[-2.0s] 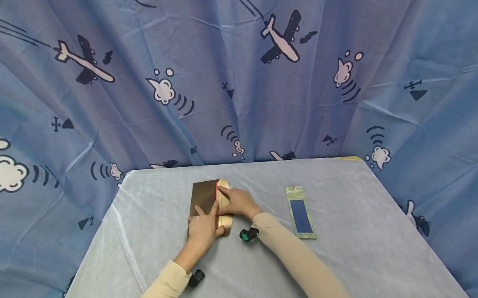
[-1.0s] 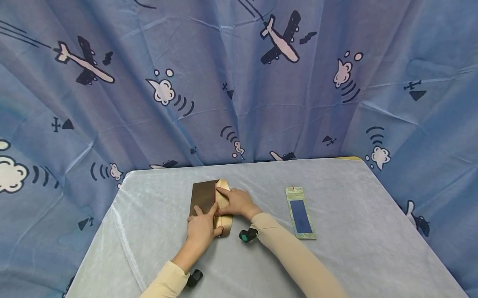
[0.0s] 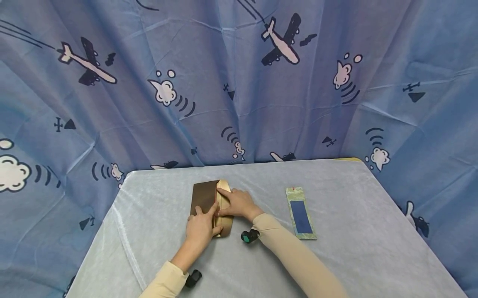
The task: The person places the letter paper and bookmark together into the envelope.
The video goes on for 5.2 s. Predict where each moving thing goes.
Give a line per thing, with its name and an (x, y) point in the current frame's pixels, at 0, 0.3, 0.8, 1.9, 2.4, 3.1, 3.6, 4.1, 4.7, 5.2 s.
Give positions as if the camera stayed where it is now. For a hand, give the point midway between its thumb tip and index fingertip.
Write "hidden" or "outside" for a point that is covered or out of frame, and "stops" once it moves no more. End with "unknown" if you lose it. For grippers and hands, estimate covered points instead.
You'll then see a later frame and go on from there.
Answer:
right hand: (225, 201) (226, 201) (226, 202) (227, 201) (230, 201) (233, 204) (233, 205) (233, 204) (248, 202) (278, 198)

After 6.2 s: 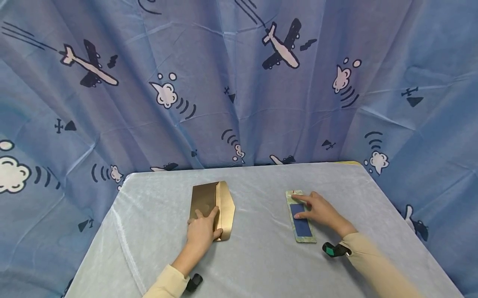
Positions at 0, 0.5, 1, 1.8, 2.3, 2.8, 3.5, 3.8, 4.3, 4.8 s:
green and blue bookmark: (300, 217) (300, 216) (300, 214) (299, 214) (300, 213) (299, 211) (287, 209) (278, 208) (268, 207) (260, 206)
right hand: (301, 206) (301, 206) (301, 204) (299, 203) (301, 203) (301, 199) (289, 197) (282, 196) (272, 194) (264, 194)

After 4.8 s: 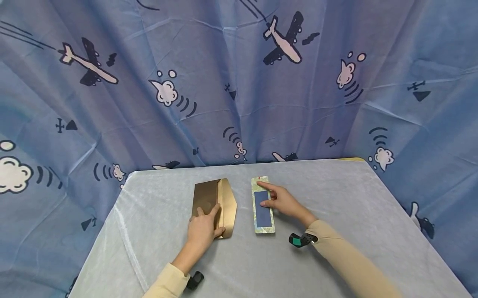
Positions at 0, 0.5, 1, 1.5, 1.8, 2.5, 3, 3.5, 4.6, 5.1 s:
green and blue bookmark: (262, 205) (255, 204) (247, 203) (240, 203) (238, 203) (235, 203) (233, 203) (231, 203) (227, 204) (226, 204)
right hand: (266, 192) (259, 191) (251, 190) (244, 191) (242, 191) (239, 190) (237, 192) (236, 192) (231, 193) (230, 193)

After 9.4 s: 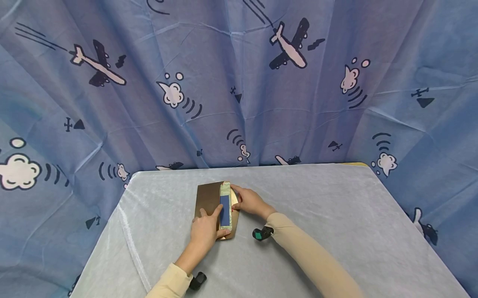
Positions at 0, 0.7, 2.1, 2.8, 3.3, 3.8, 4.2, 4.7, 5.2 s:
right hand: (239, 195) (237, 196) (235, 196) (234, 196) (233, 196) (233, 200) (233, 201) (230, 201) (229, 202)

